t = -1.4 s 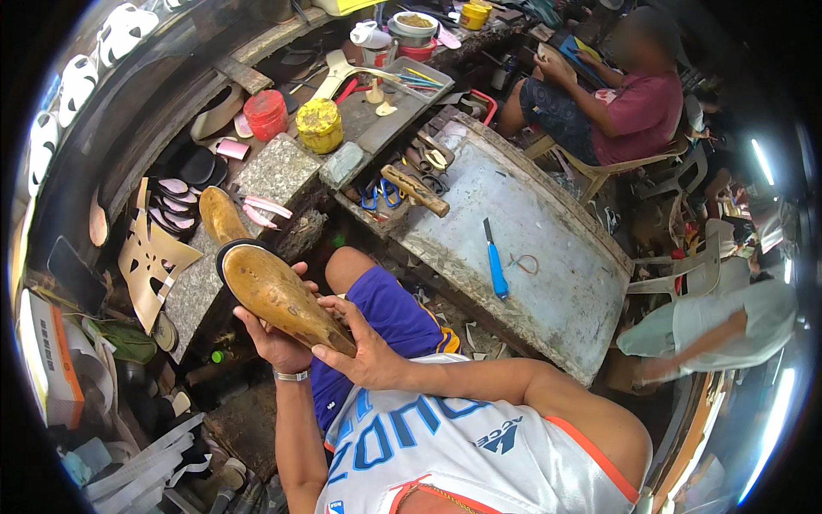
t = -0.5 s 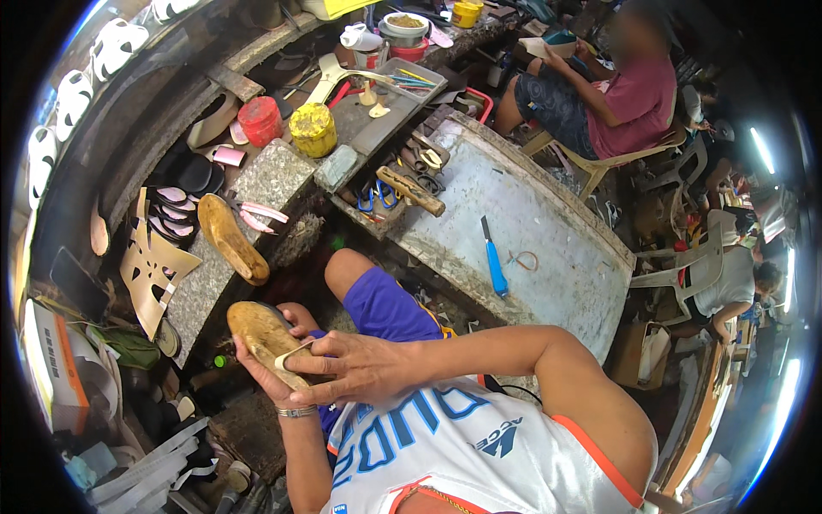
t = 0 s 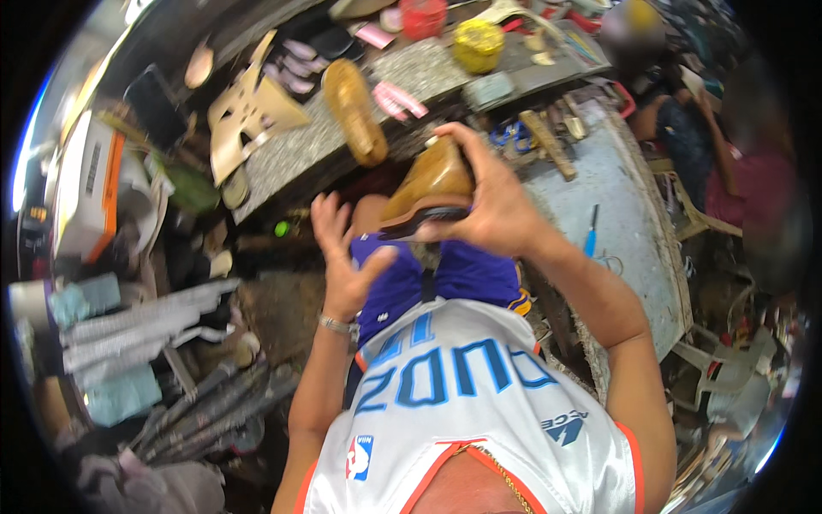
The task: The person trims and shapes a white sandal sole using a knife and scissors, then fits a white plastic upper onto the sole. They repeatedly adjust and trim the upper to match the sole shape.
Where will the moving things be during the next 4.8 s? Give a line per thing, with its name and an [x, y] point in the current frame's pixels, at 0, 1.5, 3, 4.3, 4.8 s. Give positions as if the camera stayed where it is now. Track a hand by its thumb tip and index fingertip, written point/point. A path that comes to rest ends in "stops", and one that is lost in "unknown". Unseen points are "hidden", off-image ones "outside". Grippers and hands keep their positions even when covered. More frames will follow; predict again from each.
wooden shoe last with banded insole: [430, 190] [417, 253] [445, 257] [430, 244] [429, 240]
left hand: [392, 250]/[326, 194] [433, 282]/[425, 212] [460, 292]/[430, 206] [449, 259]/[439, 199] [456, 255]/[435, 191]
right hand: [423, 240]/[440, 134] [431, 219]/[424, 216] [450, 218]/[442, 221] [447, 257]/[443, 217] [477, 225]/[485, 195]

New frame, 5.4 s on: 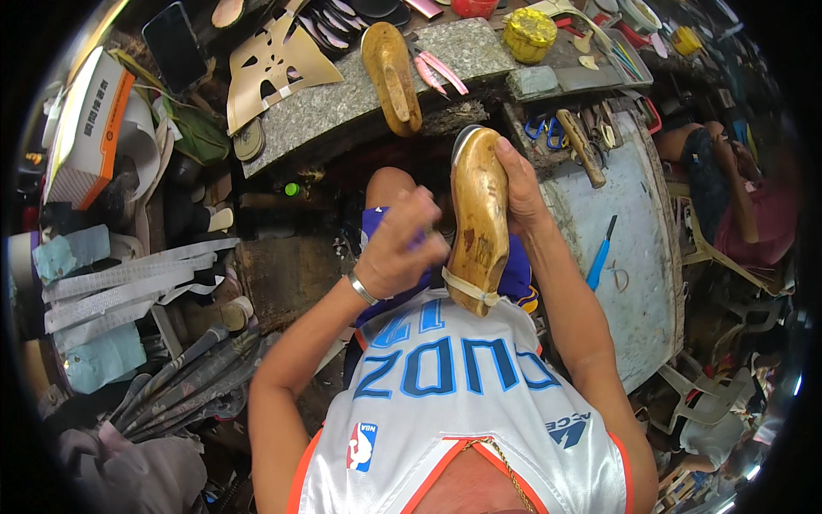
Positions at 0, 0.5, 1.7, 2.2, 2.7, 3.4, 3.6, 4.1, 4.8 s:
wooden shoe last with banded insole: [478, 218] [459, 244] [481, 231] [449, 224] stops
white cut-out sandal upper with tan backing: [276, 67] [276, 67] [276, 67] [276, 67] [276, 67] [267, 68] [264, 68] [246, 87] [613, 166]
left hand: [447, 257]/[454, 225] [423, 226]/[480, 247] [456, 225]/[487, 232] [398, 201]/[411, 198] [391, 191]/[390, 184] [342, 47]/[294, 46] [325, 54]/[296, 51] [194, 109]/[201, 92] [452, 228]/[443, 188]
right hand: [494, 140]/[466, 149] [468, 196]/[472, 167] [502, 173]/[503, 153] [497, 205]/[498, 193] [494, 208]/[501, 197] [503, 198]/[498, 195] [505, 197]/[496, 196] [535, 189]/[542, 182] [626, 192]/[619, 171]

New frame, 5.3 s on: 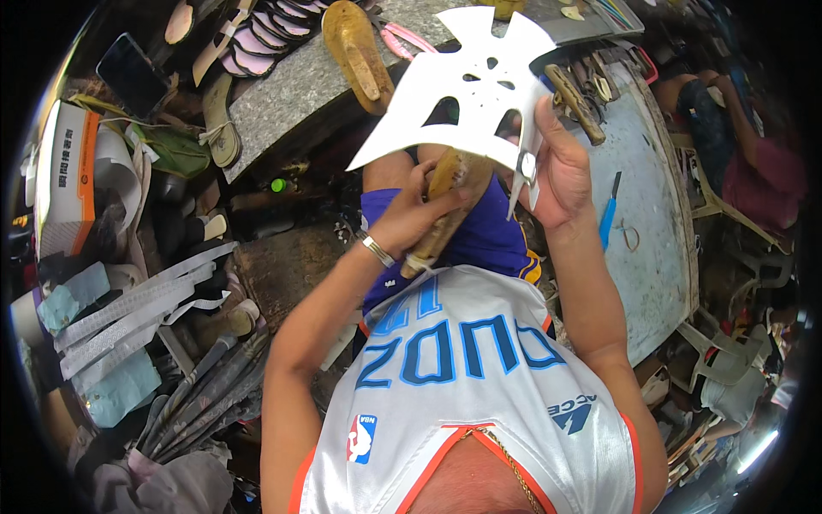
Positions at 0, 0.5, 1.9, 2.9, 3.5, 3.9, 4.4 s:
wooden shoe last with banded insole: [450, 206] [474, 244] [470, 246] [467, 252] stops
white cut-out sandal upper with tan backing: [469, 96] [476, 182] [475, 189] [462, 195] stops
left hand: [468, 195]/[441, 165] [489, 231]/[483, 221] [457, 181]/[450, 179] [431, 189]/[428, 186] [427, 189]/[421, 191] [429, 188]/[425, 192] [431, 187]/[428, 193]
right hand: [549, 107]/[512, 95] [509, 177]/[496, 171] [503, 188]/[494, 183] [499, 186]/[490, 180] [497, 183]/[490, 182] [492, 182]/[486, 182] [496, 184]/[492, 185]

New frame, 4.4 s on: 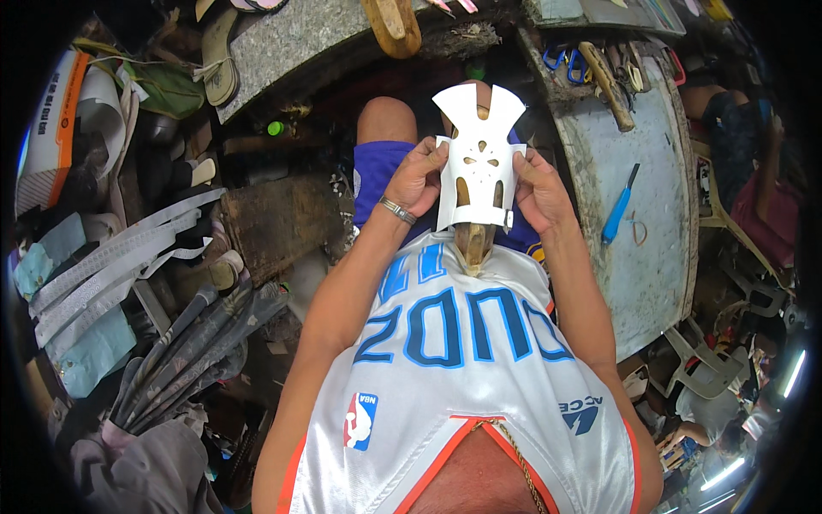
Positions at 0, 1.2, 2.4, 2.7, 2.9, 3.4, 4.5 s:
wooden shoe last with banded insole: [475, 225] [477, 233] [458, 238] [460, 238] [464, 243] [472, 240] [470, 246]
left hand: [444, 144]/[440, 151] [433, 129]/[471, 119] [431, 155]/[431, 149] [445, 155]/[442, 144] [449, 159]/[450, 142] [448, 206]/[466, 181] [447, 208]/[469, 183]
right hand: [515, 152]/[509, 152] [527, 139]/[511, 131] [507, 162]/[501, 160] [508, 163]/[500, 162] [517, 158]/[512, 155] [519, 180]/[494, 161] [503, 217]/[475, 189]

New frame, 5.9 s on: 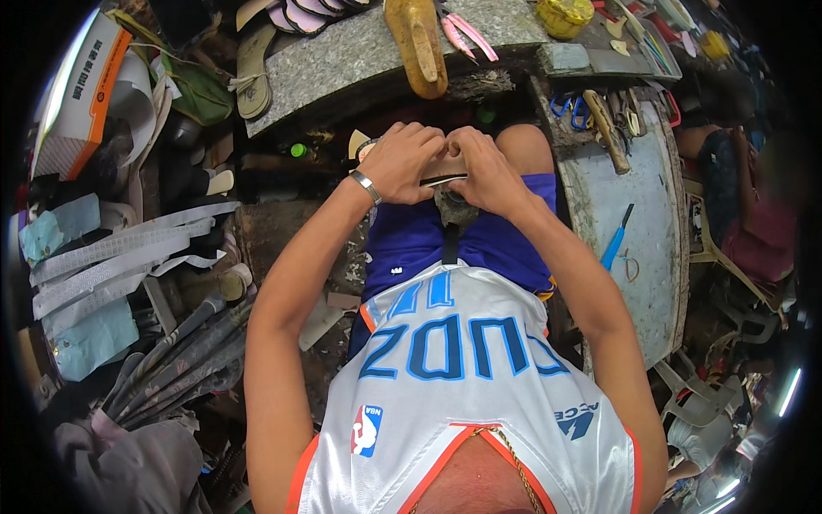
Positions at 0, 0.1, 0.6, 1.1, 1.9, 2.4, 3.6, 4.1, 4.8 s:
wooden shoe last: [416, 44] [416, 44] [416, 44] [416, 44] [468, 60] [453, 31] [437, 43] stops
white cut-out sandal upper with tan backing: [385, 154] [389, 155] [422, 164] stops
pink-handled pincers: [464, 35] [464, 35] [464, 35] [451, 28] [500, 60] hidden [496, 199] [499, 190] [492, 202]
brown insole: hidden hidden hidden hidden [436, 50] [418, 54] [404, 64] stops
left hand: [427, 193]/[439, 153] [428, 193]/[442, 159] [434, 204]/[450, 176] [442, 199]/[451, 175] [447, 201]/[459, 178] [447, 200]/[457, 175] [437, 202]/[448, 177] stops
right hand: [453, 186]/[450, 150] [451, 191]/[451, 151] [594, 166]/[612, 164] [447, 37]/[456, 16] [446, 72]/[501, 68] [441, 2]/[479, 26] [488, 194]/[486, 201] [487, 181]/[489, 199] [481, 206]/[491, 216]

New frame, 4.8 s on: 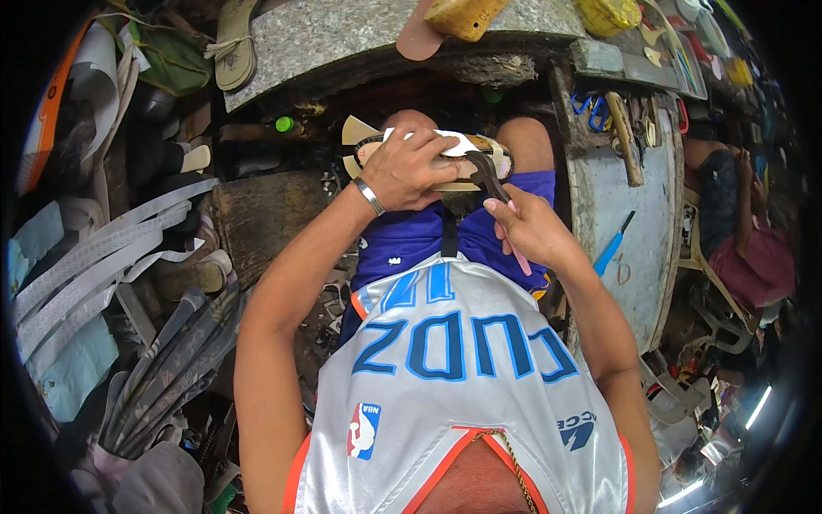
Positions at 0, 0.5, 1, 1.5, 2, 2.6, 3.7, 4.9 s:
wooden shoe last with banded insole: [443, 162] [445, 161] [443, 162] [440, 160] [439, 161] [439, 161] [440, 160] [444, 144]
pink-handled pincers: [501, 202] [505, 199] [510, 199] [512, 198] [516, 193] [516, 191] [516, 188] [513, 218]
left hand: [435, 195]/[451, 173] [437, 195]/[452, 174] [431, 194]/[453, 173] [432, 190]/[448, 170] [434, 190]/[449, 170] [436, 192]/[452, 172] [436, 192]/[456, 169] [437, 165]/[456, 134]
right hand: [487, 204]/[495, 213] [494, 198]/[496, 209] [497, 195]/[506, 216] [499, 194]/[511, 217] [505, 198]/[521, 217] [509, 204]/[524, 216] [515, 202]/[527, 195] [510, 217]/[499, 215]

